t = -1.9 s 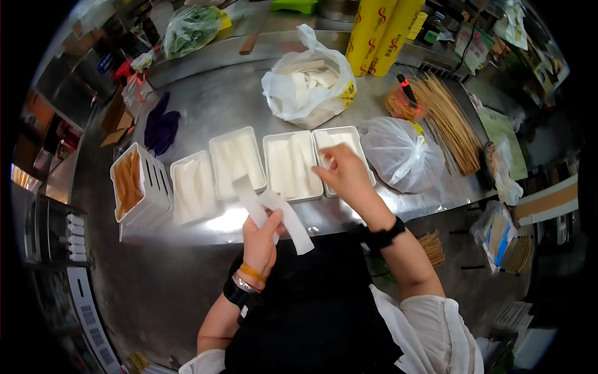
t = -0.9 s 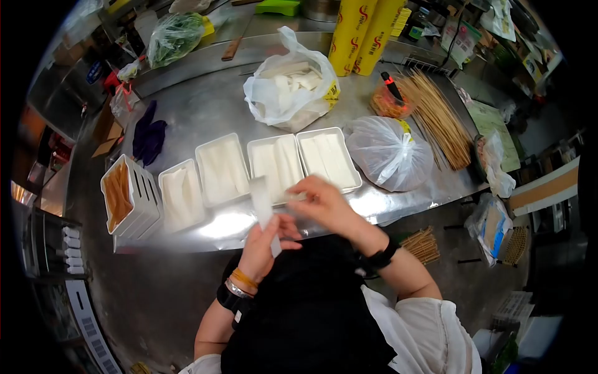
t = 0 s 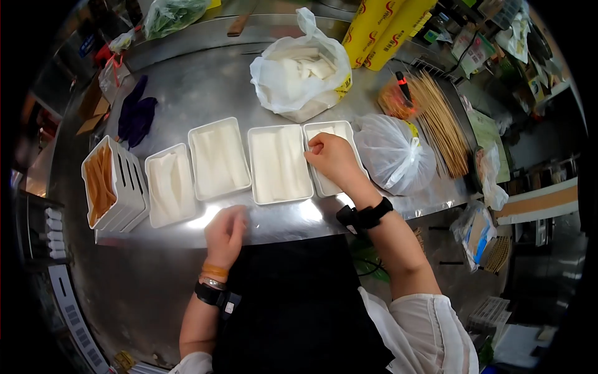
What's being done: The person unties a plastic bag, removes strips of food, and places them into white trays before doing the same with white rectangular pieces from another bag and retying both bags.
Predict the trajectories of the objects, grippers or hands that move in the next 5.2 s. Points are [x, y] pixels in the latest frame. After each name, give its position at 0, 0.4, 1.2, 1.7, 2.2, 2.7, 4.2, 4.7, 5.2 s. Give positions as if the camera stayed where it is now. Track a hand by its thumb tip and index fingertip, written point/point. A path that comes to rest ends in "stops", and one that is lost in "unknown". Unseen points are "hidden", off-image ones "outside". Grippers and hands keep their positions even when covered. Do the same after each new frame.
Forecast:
white plastic bag of food strips: [301, 76] [301, 76] [301, 76] [301, 76] [301, 76] [301, 76] [302, 73] [303, 70] [307, 64]
left hand: [239, 216]/[243, 209] [240, 217]/[242, 210] [239, 218]/[242, 211] [240, 219]/[242, 212] [240, 219]/[243, 212] [240, 221]/[241, 215] [279, 105]/[284, 98] [266, 83]/[278, 74] [259, 2]/outside
right hand: [310, 153]/[314, 147] [309, 152]/[311, 145] [309, 145]/[313, 151] [308, 144]/[312, 146] [307, 149]/[312, 148] [308, 150]/[312, 148] [304, 75]/[293, 74] [334, 43]/[333, 31] outside

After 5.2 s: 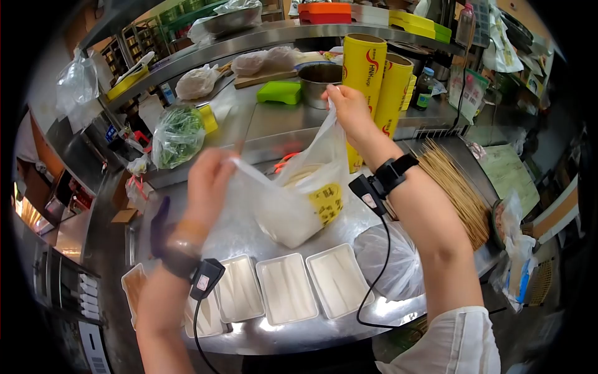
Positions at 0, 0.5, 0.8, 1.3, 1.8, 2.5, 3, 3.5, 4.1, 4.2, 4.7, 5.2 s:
white plastic bag of food strips: [297, 201] [305, 207] [310, 209] [310, 220] [311, 221] [306, 214] [304, 222] [312, 222] [305, 225] [305, 225] [301, 216] [306, 207]
left hand: [230, 164]/[234, 159] [274, 154]/[274, 140] [285, 164]/[291, 165] [285, 183]/[291, 183] [292, 185]/[300, 174] [261, 185]/[273, 193] [282, 186]/[284, 194] [294, 192]/[299, 188] [291, 199]/[294, 195] [292, 195]/[296, 189] [283, 214]/[287, 211] [250, 351]/[250, 343]
right hand: [325, 90]/[320, 103] [272, 157]/[278, 162] [286, 160]/[289, 153] [288, 191]/[285, 171] [307, 187]/[291, 182] [328, 170]/[325, 172] [320, 171]/[317, 172] [307, 187]/[307, 181] [295, 191]/[291, 190] [295, 192]/[291, 191] [305, 187]/[305, 184] [304, 191]/[299, 185]

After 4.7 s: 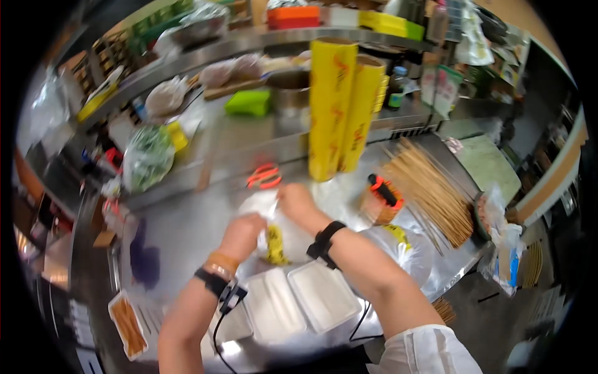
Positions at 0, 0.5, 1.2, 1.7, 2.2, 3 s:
white plastic bag of food strips: [278, 229] [283, 218] [298, 186] stops
white rectangular tray: [174, 323] [174, 323] [174, 323] [178, 319] [171, 278] [168, 282]
white rectangular tray: [234, 320] [234, 320] [234, 320] [221, 310] [208, 270] [203, 274]
white rectangular tray: [274, 305] [274, 305] [274, 305] [270, 302] [249, 272] [249, 273]
white rectangular tray: [323, 295] [323, 295] [323, 295] [308, 275] [293, 253] [293, 258]
white food strip: [337, 289] [337, 289] [337, 289] [319, 270] [306, 250] [306, 257]
left hand: [259, 231]/[262, 227] [243, 372]/[242, 364] [200, 373]/[187, 365] [222, 348]/[194, 338] [202, 299]/[183, 291] [256, 352]/[253, 346]
right hand: [279, 200]/[279, 196] [278, 205]/[272, 199] [320, 341]/[317, 331] [304, 329]/[319, 305] [286, 300]/[301, 284] [418, 260]/[420, 242]

